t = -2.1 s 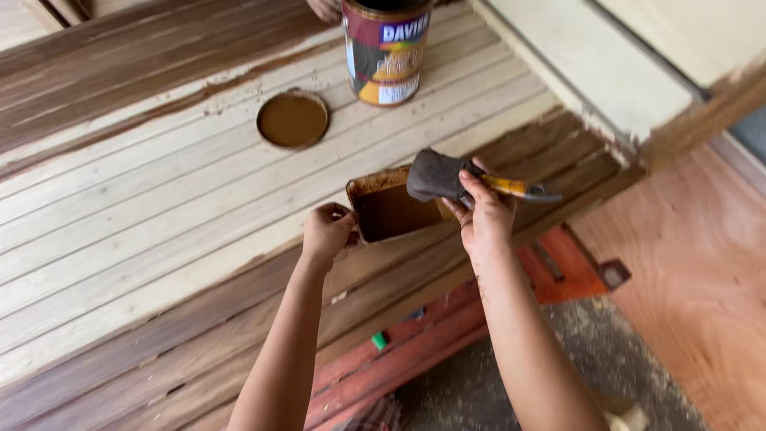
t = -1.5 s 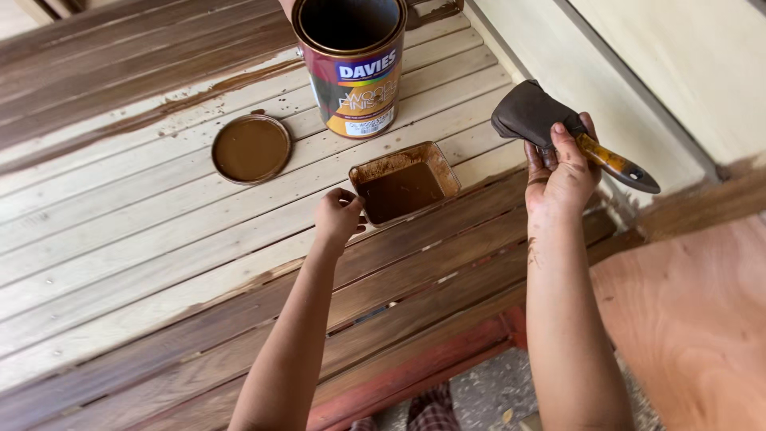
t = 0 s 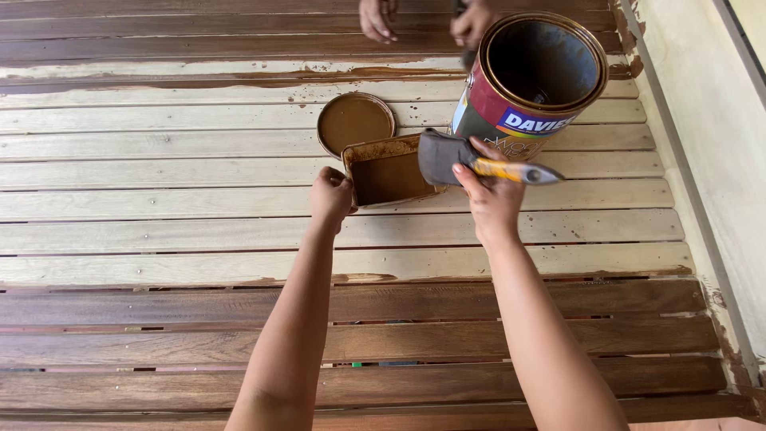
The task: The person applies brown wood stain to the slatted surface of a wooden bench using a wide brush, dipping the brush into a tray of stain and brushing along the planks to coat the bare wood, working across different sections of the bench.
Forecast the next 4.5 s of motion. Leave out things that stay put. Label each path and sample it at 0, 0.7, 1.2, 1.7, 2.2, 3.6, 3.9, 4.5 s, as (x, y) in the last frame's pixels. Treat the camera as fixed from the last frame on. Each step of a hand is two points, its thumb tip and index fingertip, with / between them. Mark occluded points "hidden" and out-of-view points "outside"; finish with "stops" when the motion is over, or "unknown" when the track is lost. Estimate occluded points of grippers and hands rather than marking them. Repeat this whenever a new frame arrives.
cloth-wrapped brush with yellow handle: (479, 165) (407, 154) (493, 223) (677, 281) (487, 287) (642, 285) (678, 269) (708, 283)
left hand: (348, 179)/(346, 180) (328, 205)/(325, 195) (364, 217)/(349, 195) (452, 260)/(451, 239) (405, 262)/(407, 241) (530, 273)/(534, 252) (556, 275)/(563, 254) (553, 276)/(559, 255)
right hand: (454, 168)/(471, 141) (391, 159)/(399, 143) (490, 219)/(493, 209) (655, 271)/(673, 268) (484, 280)/(487, 273) (651, 286)/(649, 274) (673, 255)/(675, 248) (706, 277)/(703, 267)

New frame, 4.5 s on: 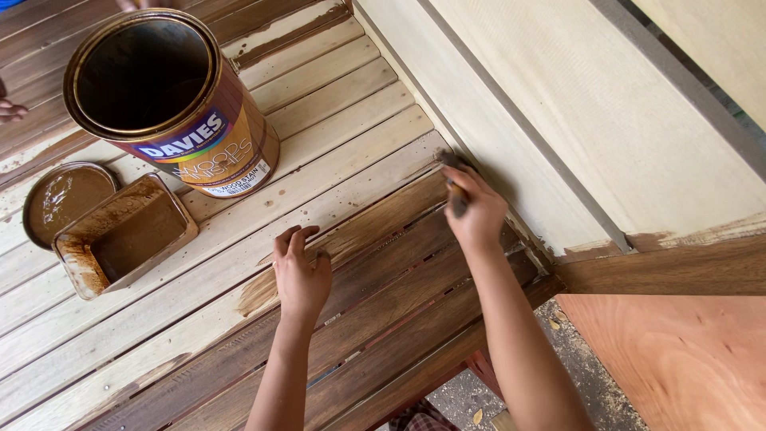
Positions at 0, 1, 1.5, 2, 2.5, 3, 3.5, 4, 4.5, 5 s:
cloth-wrapped brush with yellow handle: (455, 183) (406, 150) (318, 242) (394, 225) (439, 184) (454, 197) (439, 206) (305, 257) (14, 417) (177, 270)
left hand: (316, 255)/(312, 231) (289, 265)/(281, 241) (246, 263)/(237, 241) (244, 277)/(237, 256) (243, 289)/(238, 269) (242, 300)/(238, 278) (247, 304)/(242, 282) (125, 385)/(114, 363) outside outside
right hand: (451, 178)/(443, 170) (425, 157)/(422, 157) (323, 245)/(309, 237) (396, 232)/(382, 229) (456, 200)/(446, 187) (447, 209)/(436, 204) (419, 214)/(416, 202) (308, 268)/(294, 238) outside/(9, 405) (148, 282)/(153, 256)

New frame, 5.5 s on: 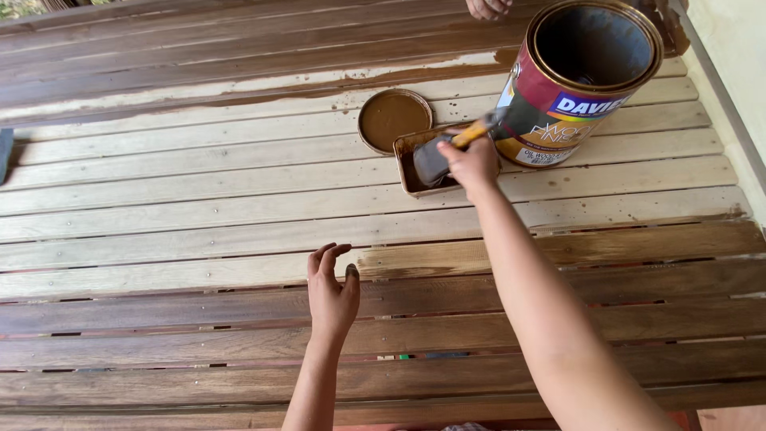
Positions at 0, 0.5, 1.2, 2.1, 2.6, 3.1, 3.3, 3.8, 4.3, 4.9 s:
cloth-wrapped brush with yellow handle: (455, 144) (593, 256) (441, 260) (599, 257) outside (582, 256) (449, 266) (230, 291) (447, 273) (357, 266)
left hand: (350, 269)/(348, 248) (393, 260)/(393, 240) (375, 270)/(375, 250) (475, 265)/(479, 247) (504, 264)/(509, 247) (406, 278)/(410, 260) (325, 294)/(328, 276) (148, 309)/(145, 290) (233, 281)/(235, 263) (315, 241)/(318, 224)
right hand: (442, 145)/(448, 137) (582, 250)/(593, 238) (435, 258)/(445, 248) (593, 252)/(605, 246) outside (572, 270)/(582, 243) (441, 280)/(447, 254) (228, 294)/(228, 268) (429, 270)/(441, 253) (350, 259)/(360, 247)

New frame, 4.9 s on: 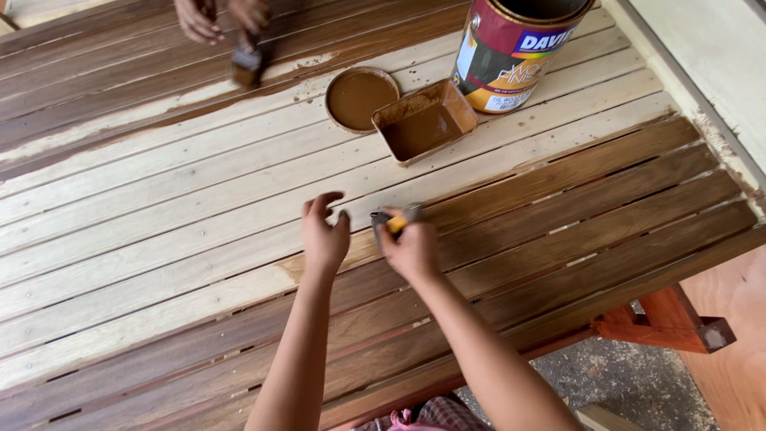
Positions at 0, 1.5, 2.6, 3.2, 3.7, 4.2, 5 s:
cloth-wrapped brush with yellow handle: (394, 224) (372, 197) (390, 230) (355, 285) (564, 177) (371, 260) (580, 156)
left hand: (344, 213)/(342, 196) (293, 206)/(288, 205) (240, 299)/(240, 289) (276, 285)/(275, 276) (295, 281)/(295, 272) (275, 280)/(277, 271) (356, 248)/(356, 239)
right hand: (386, 219)/(392, 206) (360, 193)/(364, 182) (376, 231)/(381, 217) (350, 287)/(339, 284) (558, 193)/(542, 178) (364, 269)/(356, 252) (574, 165)/(564, 159)

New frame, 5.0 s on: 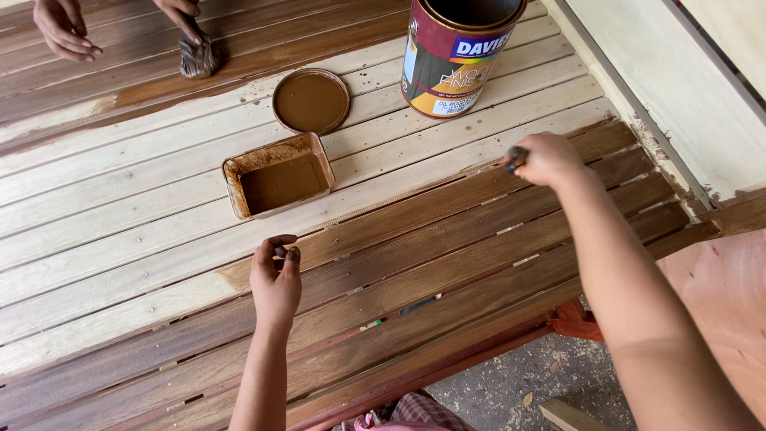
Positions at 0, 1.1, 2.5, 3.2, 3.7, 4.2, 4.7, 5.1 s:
cloth-wrapped brush with yellow handle: (518, 159) (401, 181) (319, 228) (259, 175) (321, 243) (76, 341) (329, 255) (95, 344)
left hand: (295, 251)/(295, 242) (257, 264)/(259, 255) (90, 316)/(94, 305) (78, 327)/(84, 316) (85, 318)/(91, 308) outside (32, 352)/(42, 343) (5, 356)/(12, 345)
right hand: (514, 168)/(505, 162) (400, 199)/(391, 185) (305, 234)/(305, 219) (240, 176)/(249, 161) (304, 237)/(316, 224) (62, 353)/(59, 338) (315, 249)/(318, 239) (83, 354)/(81, 339)

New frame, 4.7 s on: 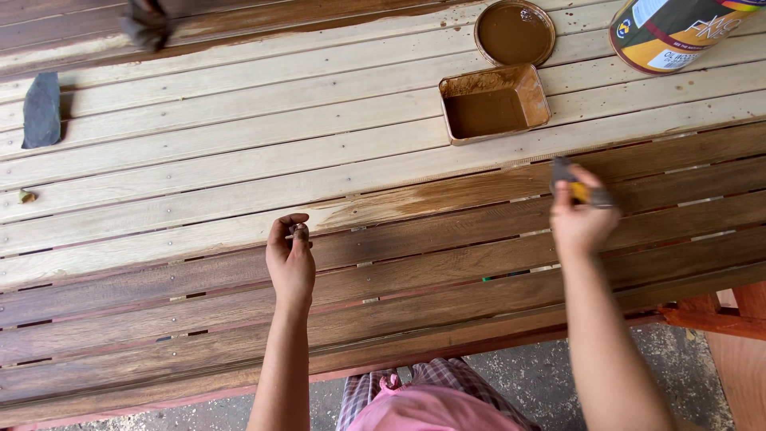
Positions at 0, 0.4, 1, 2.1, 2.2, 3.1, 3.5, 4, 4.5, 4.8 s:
cloth-wrapped brush with yellow handle: (576, 188) (338, 232) (396, 203) (377, 193) (450, 183) (552, 155) (500, 166) (444, 181) (674, 134) (564, 180)
rectangular plastic stain tray: (493, 103) (493, 103) (493, 103) (493, 103) (493, 103) (493, 103) (493, 103) (493, 103) (493, 106) (476, 116)
left hand: (301, 226)/(308, 220) (288, 223)/(295, 215) (281, 239)/(287, 231) (296, 218)/(303, 214) (298, 216)/(305, 211) (354, 200)/(358, 195) (355, 208)/(360, 201) (394, 167)/(394, 156) (455, 131)/(437, 127) (428, 143)/(428, 148)
right hand: (557, 180)/(566, 170) (329, 239)/(328, 225) (384, 217)/(382, 206) (364, 200)/(364, 188) (433, 183)/(438, 172) (537, 173)/(531, 154) (508, 181)/(505, 176) (430, 191)/(429, 178) (669, 145)/(668, 129) (550, 201)/(548, 174)

